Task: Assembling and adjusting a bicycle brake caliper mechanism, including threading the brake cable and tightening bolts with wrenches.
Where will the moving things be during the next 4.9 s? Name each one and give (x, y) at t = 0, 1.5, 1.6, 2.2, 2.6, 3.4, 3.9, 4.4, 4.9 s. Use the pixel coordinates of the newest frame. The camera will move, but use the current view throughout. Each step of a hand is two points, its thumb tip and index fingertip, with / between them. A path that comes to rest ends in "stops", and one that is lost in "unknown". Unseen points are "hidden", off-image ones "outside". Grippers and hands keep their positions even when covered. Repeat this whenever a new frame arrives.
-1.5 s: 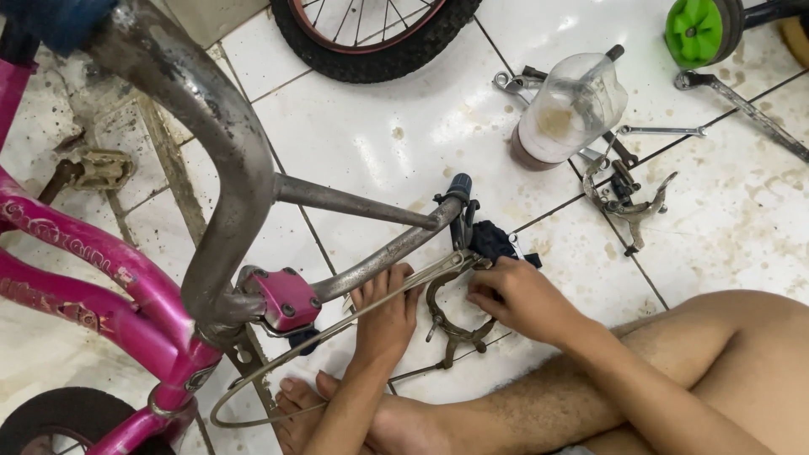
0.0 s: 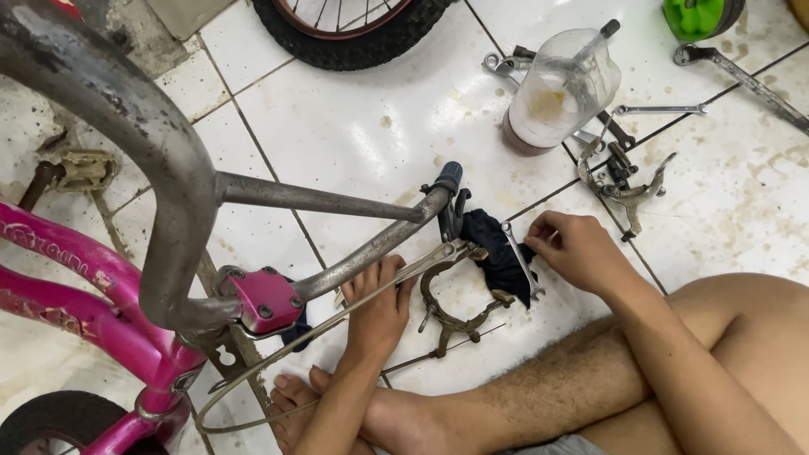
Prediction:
rusty brake caliper with cable: (458, 311) (458, 311) (458, 311) (454, 310) (455, 310) (449, 343) (442, 347) stops
left hand: (419, 275)/(404, 265) (417, 276)/(404, 265) (416, 276)/(404, 265) (414, 276)/(404, 265) (417, 276)/(420, 259) (425, 389)/(438, 380) (417, 375)/(400, 329) (394, 335)/(382, 310) (389, 328)/(382, 310)
right hand: (531, 245)/(534, 240) (503, 286)/(498, 279) (494, 290)/(488, 284) (497, 319)/(494, 287) (502, 313)/(488, 298) (497, 337)/(470, 301) (489, 325)/(471, 305) stops

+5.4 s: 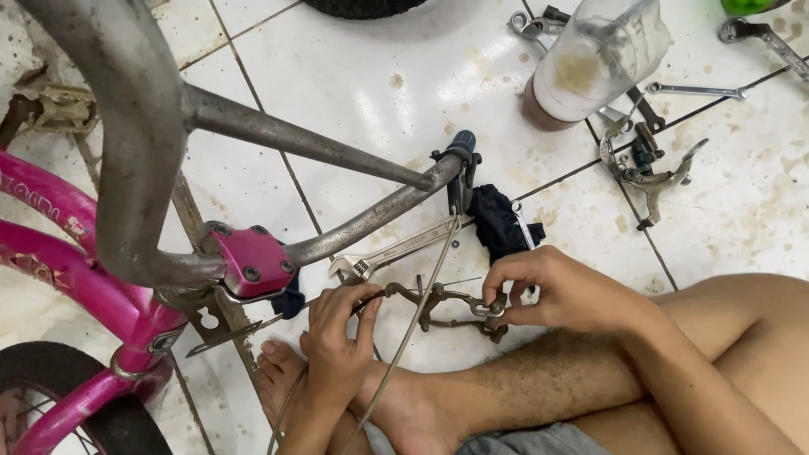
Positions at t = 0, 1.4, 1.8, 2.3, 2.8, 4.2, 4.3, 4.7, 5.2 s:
small silver combination wrench: (525, 230) (541, 225) (515, 266) (493, 283) (493, 279) (486, 283) (486, 281) (482, 276) (483, 285)
left hand: (377, 303)/(376, 288) (474, 336)/(451, 293) (469, 332)/(446, 292) (471, 338)/(444, 297) (469, 337)/(443, 297) (464, 337)/(453, 294) (464, 337)/(455, 296) stops
right hand: (510, 326)/(491, 306) (535, 218)/(537, 216) (525, 247)/(519, 245) (504, 266)/(498, 267) (498, 264)/(495, 260) (489, 262)/(488, 258) (485, 260)/(484, 257) (482, 250)/(475, 248) (487, 262)/(486, 262)

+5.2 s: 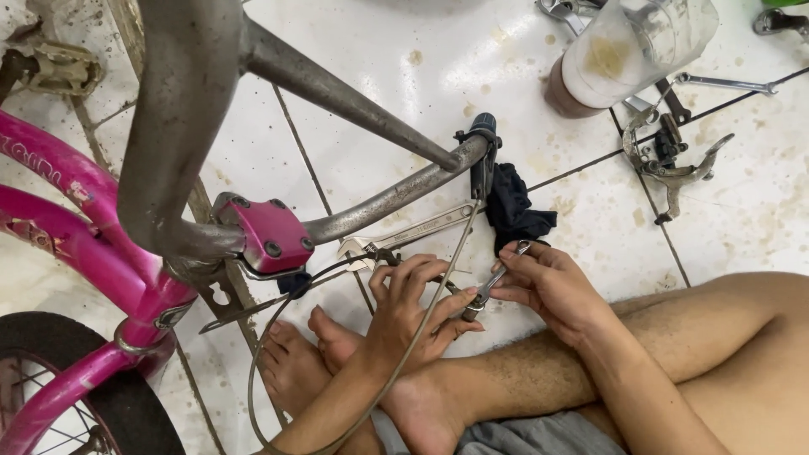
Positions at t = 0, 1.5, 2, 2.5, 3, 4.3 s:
rusty brake caliper with cable: (450, 296) (444, 289) (439, 287) (439, 286) (438, 287) (448, 319)
small silver combination wrench: (498, 276) (517, 283) (506, 294) (510, 291) (512, 291) (510, 304)
left hand: (482, 324)/(479, 289) (480, 319)/(472, 284) (474, 320)/(465, 283) (475, 314)/(464, 284) (475, 316)/(465, 284) (468, 282)/(445, 271)
right hand: (506, 252)/(503, 253) (533, 268)/(533, 274) (520, 295)/(509, 298) (517, 275)/(517, 265) (544, 233)/(532, 246) (556, 228)/(538, 251)

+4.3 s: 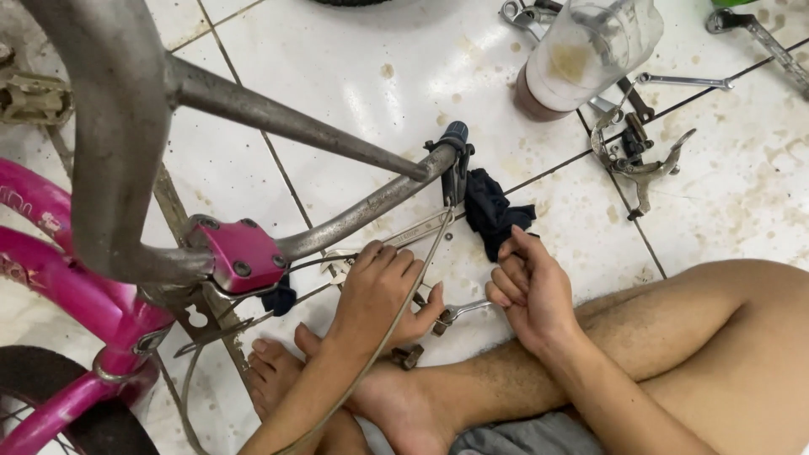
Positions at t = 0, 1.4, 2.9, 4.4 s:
rusty brake caliper with cable: (422, 322) (407, 352) (411, 323) (407, 330)
small silver combination wrench: (482, 305) (460, 322) (434, 310) (443, 308)
left hand: (439, 285)/(417, 275) (404, 299)/(383, 327) (433, 347)/(386, 333) (435, 359)/(388, 334)
right hand: (522, 229)/(506, 252) (500, 244)/(487, 263) (438, 309)/(468, 316) (429, 328)/(465, 310)

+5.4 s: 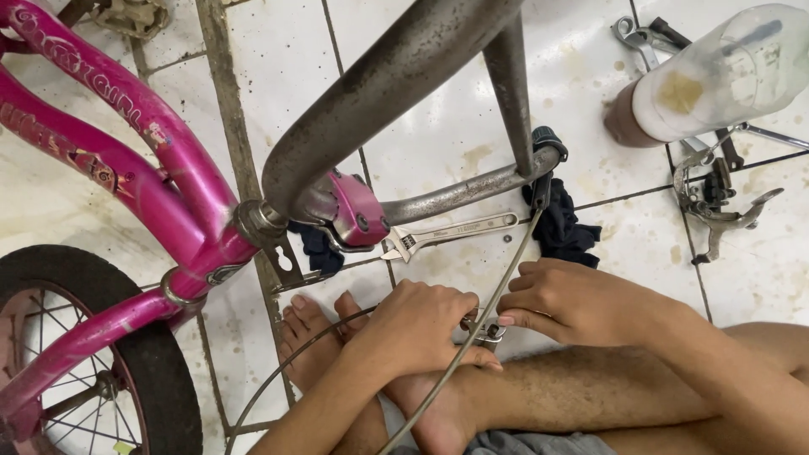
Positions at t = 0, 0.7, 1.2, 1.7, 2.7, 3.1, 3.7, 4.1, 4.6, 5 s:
small silver combination wrench: (498, 325) (503, 327) (507, 301) (504, 309) (501, 333) (500, 341) (498, 336) (501, 337) (504, 342) (507, 341)
left hand: (499, 374)/(450, 330) (501, 371)/(452, 327) (506, 342)/(457, 311) (504, 349)/(458, 315) (488, 382)/(445, 338) (492, 383)/(445, 344) (476, 378)/(446, 341) (457, 348)/(437, 343) (468, 357)/(443, 345) (473, 361)/(458, 343)
right hand: (504, 323)/(523, 328) (512, 325)/(516, 332) (512, 287)/(521, 292) (508, 296)/(517, 298) (500, 328)/(508, 332) (499, 336)/(512, 337) (483, 400)/(514, 336) (482, 390)/(525, 343) (482, 387)/(529, 348) (487, 386)/(536, 345)

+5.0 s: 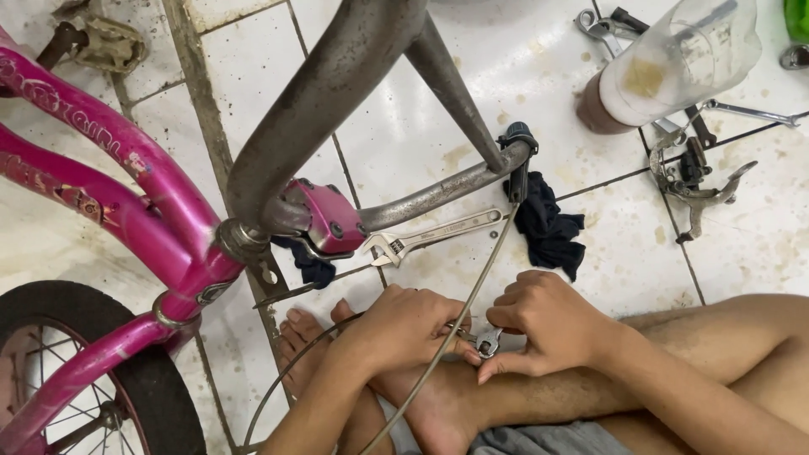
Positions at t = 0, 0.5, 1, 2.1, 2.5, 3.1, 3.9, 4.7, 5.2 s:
rusty brake caliper with cable: (466, 341) (471, 337) (472, 344) (473, 320) (472, 316) (475, 319) (471, 323) (484, 329) (481, 329)
small silver combination wrench: (494, 335) (494, 326) (497, 326) (503, 303) (507, 299) (499, 310) (488, 326) (499, 330) (496, 322)
left hand: (464, 357)/(449, 341) (473, 349)/(451, 333) (482, 360)/(459, 305) (482, 313)/(447, 299) (480, 318)/(445, 300) (484, 334)/(448, 311) (480, 343)/(451, 313) (474, 341)/(467, 319) (462, 336)/(469, 316)
right hand: (477, 380)/(524, 336) (482, 368)/(514, 324) (495, 383)/(495, 322) (529, 329)/(505, 293) (523, 322)/(509, 291) (536, 353)/(500, 302) (512, 359)/(499, 328) (530, 368)/(510, 304) (515, 348)/(504, 300)

